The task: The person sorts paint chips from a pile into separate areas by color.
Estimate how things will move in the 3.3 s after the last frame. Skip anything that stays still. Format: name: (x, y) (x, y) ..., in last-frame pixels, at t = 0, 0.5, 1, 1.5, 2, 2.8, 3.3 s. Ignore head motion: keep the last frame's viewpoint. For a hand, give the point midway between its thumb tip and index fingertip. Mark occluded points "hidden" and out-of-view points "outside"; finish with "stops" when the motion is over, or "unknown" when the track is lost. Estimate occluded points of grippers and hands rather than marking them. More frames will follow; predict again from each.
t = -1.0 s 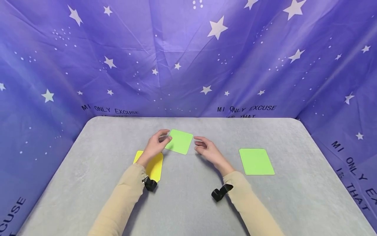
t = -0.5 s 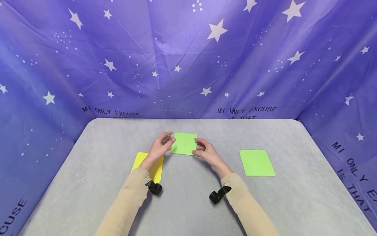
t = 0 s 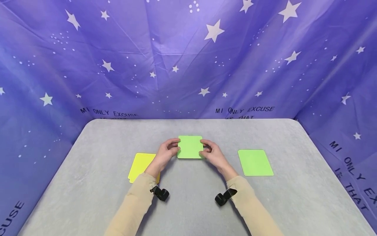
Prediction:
green square paint chip: (190, 147) (197, 149) (209, 152) (225, 154) (239, 158) (251, 160) (254, 162)
left hand: (182, 145) (190, 149) (202, 152) (218, 154) (233, 159) (246, 162) (247, 164)
right hand: (203, 147) (211, 151) (223, 154) (239, 157) (253, 160) (266, 161) (268, 162)

